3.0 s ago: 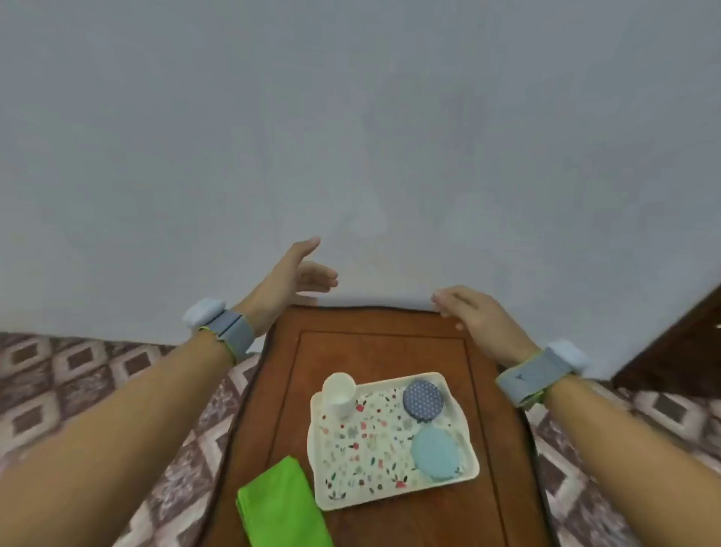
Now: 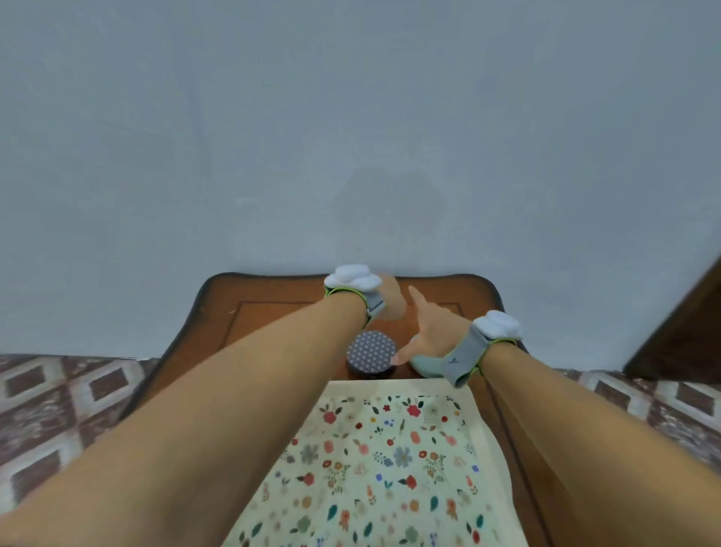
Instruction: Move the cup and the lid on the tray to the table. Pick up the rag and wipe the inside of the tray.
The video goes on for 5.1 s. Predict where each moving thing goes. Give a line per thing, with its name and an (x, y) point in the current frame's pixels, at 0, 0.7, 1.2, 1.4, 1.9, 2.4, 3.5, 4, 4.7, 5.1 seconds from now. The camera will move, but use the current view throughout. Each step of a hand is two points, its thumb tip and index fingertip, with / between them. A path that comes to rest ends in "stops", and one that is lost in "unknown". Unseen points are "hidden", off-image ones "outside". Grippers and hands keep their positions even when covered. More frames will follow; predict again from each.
white floral tray: (377, 474) (377, 474) (377, 474) (377, 474) (377, 474) (377, 474) (413, 458) (362, 375) (358, 329) (390, 326)
stack of white paper cups: hidden (289, 389) (299, 338) (303, 352) stops
green rag: outside outside outside outside outside (367, 405) (401, 339) (458, 288) (254, 409) (282, 288)
left hand: (394, 304)/(384, 309) (250, 410)/(245, 402) (257, 413)/(253, 402) (236, 462)/(218, 447) (158, 525)/(141, 512) (293, 353)/(290, 386) (237, 330)/(266, 297) (10, 189)/(77, 152) outside/(56, 111) (13, 104)/(107, 93)
right hand: (388, 362)/(407, 284) (274, 430)/(290, 343) (285, 364)/(322, 292) (281, 379)/(349, 297) (252, 469)/(278, 463) (359, 423)/(350, 387) (355, 396)/(371, 357) (395, 333)/(439, 264) outside/(30, 458) (93, 426)/(187, 221)

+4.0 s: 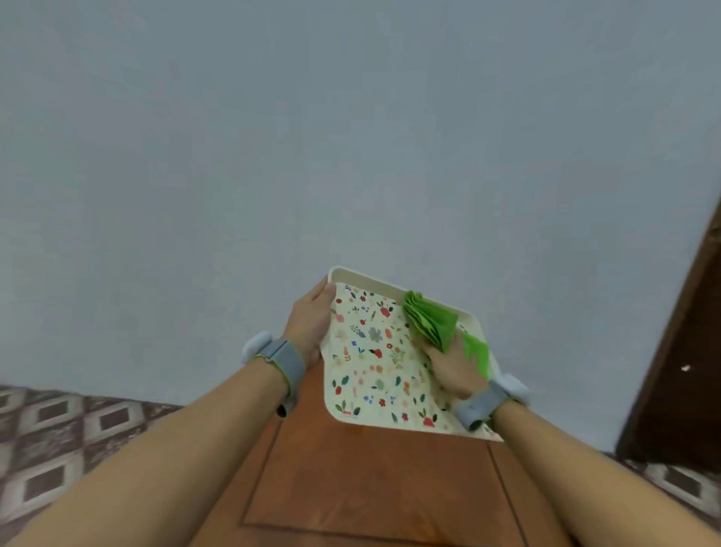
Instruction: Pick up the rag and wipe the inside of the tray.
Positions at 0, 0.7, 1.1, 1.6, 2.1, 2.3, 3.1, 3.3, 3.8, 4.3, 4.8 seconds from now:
white floral tray: (403, 359) (402, 339) (415, 339) (416, 333) (422, 327) (396, 325) (423, 345) (404, 347) (392, 369) (393, 373) (403, 373)
green rag: (443, 330) (369, 358) (382, 317) (383, 322) (388, 309) (427, 347) (415, 306) (386, 376) (423, 271) (418, 253) (425, 252)
left hand: (332, 286)/(336, 276) (327, 271)/(331, 266) (340, 269)/(346, 263) (341, 262)/(347, 257) (343, 258)/(347, 252) (320, 248)/(327, 244) (345, 272)/(351, 264) (325, 276)/(327, 272) (378, 307)/(387, 300) (373, 310)/(382, 304) (377, 304)/(385, 295)
right hand: (417, 337)/(434, 318) (351, 388)/(348, 336) (359, 332)/(369, 295) (359, 347)/(365, 297) (359, 331)/(370, 286) (412, 374)/(405, 329) (390, 318)/(410, 289) (385, 398)/(366, 359) (423, 285)/(411, 283) (418, 270)/(408, 270) (426, 265)/(413, 260)

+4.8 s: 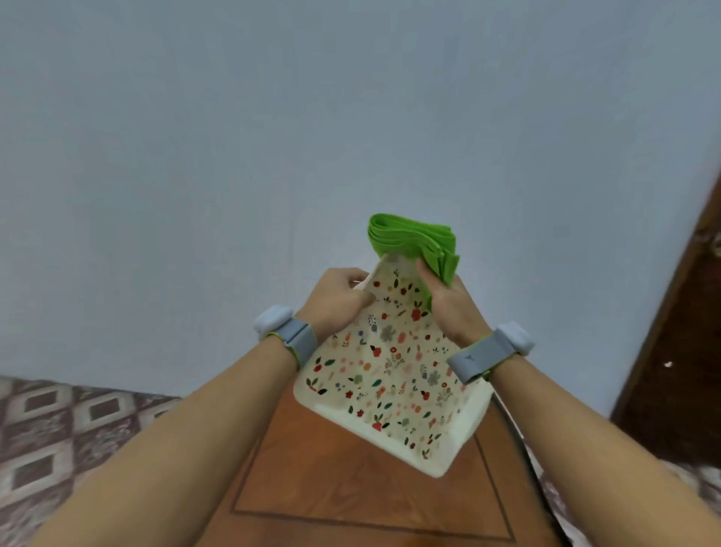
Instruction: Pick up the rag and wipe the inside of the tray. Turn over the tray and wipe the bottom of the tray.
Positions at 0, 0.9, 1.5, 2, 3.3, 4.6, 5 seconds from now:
white floral tray: (394, 363) (367, 326) (400, 296) (403, 278) (406, 351) (394, 328) (390, 338)
green rag: (418, 245) (473, 388) (474, 346) (444, 361) (493, 286) (400, 286) (461, 307)
left hand: (370, 295)/(378, 287) (302, 282)/(305, 277) (328, 307)/(333, 298) (336, 302)/(342, 293) (314, 301)/(336, 310) (346, 285)/(375, 299) (344, 290)/(366, 309)
right hand: (418, 257)/(406, 253) (470, 345)/(459, 360) (484, 320)/(453, 330) (449, 329)/(421, 337) (479, 296)/(477, 300) (379, 302)/(380, 277) (437, 306)/(439, 303)

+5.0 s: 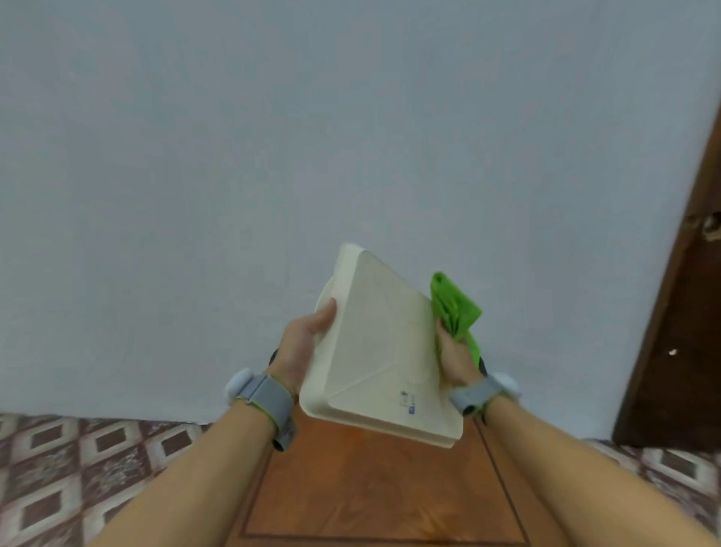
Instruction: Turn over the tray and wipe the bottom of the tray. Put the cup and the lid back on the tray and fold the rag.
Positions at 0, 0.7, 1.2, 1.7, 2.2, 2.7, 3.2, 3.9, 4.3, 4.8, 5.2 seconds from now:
white floral tray: (385, 350) (371, 345) (380, 355) (381, 308) (371, 302) (377, 306) (395, 286) (421, 372) (405, 447) (389, 489) (388, 495)
green rag: (455, 312) (379, 248) (365, 248) (475, 334) (483, 339) (442, 349) (434, 374) (499, 315) (479, 369) (465, 382) (455, 388)
left hand: (336, 305)/(359, 323) (374, 316)/(340, 330) (382, 310)/(351, 323) (333, 264)/(314, 290) (299, 253)/(288, 283) (303, 299)/(310, 313) (267, 291)/(306, 322) (324, 358)/(304, 345) (317, 422)/(318, 397) (310, 456)/(311, 430) (348, 435)/(330, 415)
right hand: (431, 314)/(434, 310) (382, 263)/(374, 263) (375, 252)/(362, 259) (471, 301)/(456, 313) (487, 297)/(466, 305) (467, 315)/(450, 313) (461, 333)/(442, 336) (490, 338)/(486, 340) (472, 370)/(472, 366) (459, 373)/(461, 367) (452, 369)/(452, 359)

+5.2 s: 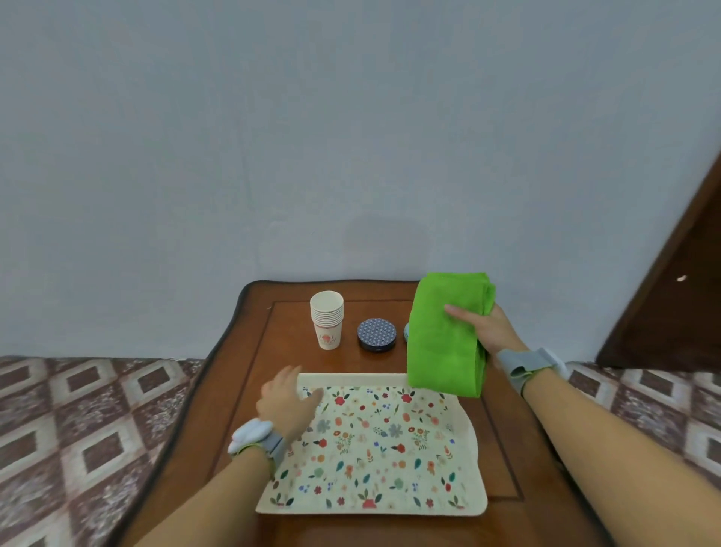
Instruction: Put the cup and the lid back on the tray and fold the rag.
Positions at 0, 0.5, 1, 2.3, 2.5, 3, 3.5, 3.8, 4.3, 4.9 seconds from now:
stack of white paper cups: (328, 320) (328, 320) (328, 320) (328, 320) (328, 320) (328, 320) (328, 320) (326, 316) (316, 367) (313, 370)
dark blue dotted round tin: (376, 334) (376, 334) (384, 324) (423, 406) (412, 406) (407, 403) stops
light blue round lid: (408, 333) (408, 333) (423, 327) (451, 379) (441, 432) (415, 463) (431, 469) stops
green rag: (448, 333) (509, 381) (500, 411) stops
left hand: (321, 388)/(300, 364) (527, 423)/(508, 424) (400, 358)/(389, 331) (437, 449)/(433, 371) (411, 467)/(404, 368) (312, 431)/(309, 407) (277, 392)/(272, 416) (275, 391)/(269, 416) (275, 387)/(273, 408) (458, 371)/(453, 355)
right hand: (446, 312)/(447, 299) (500, 354)/(499, 346) (418, 347)/(416, 316) (448, 402)/(435, 381) (436, 453)/(420, 427) (396, 489)/(404, 455) (327, 364)/(352, 348) (308, 329)/(340, 311) (298, 383)/(326, 363) (482, 401)/(508, 394)

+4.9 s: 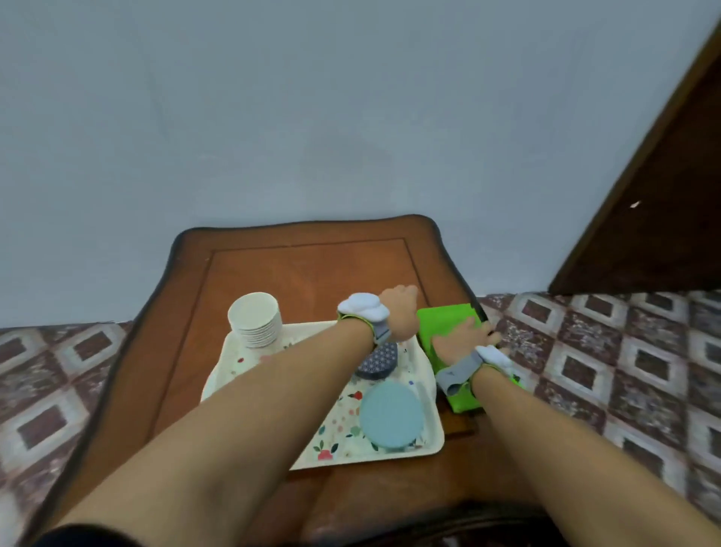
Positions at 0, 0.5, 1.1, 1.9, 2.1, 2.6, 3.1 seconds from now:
white floral tray: (324, 392) (324, 392) (324, 392) (324, 392) (324, 392) (324, 367) (316, 325)
green rag: (462, 354) (460, 361) (370, 365) (309, 400) (305, 392) stops
left hand: (417, 314)/(411, 298) (433, 322)/(431, 314) (309, 348)/(294, 352) (245, 406)/(217, 390) (229, 383)/(215, 364) (231, 357)/(222, 334) (236, 315)/(225, 298)
right hand: (442, 341)/(468, 332) (441, 329)/(459, 325) (317, 364)/(345, 342) (318, 347)/(333, 355) (385, 339)/(396, 336) (404, 323)/(410, 314) (391, 286)/(394, 280)

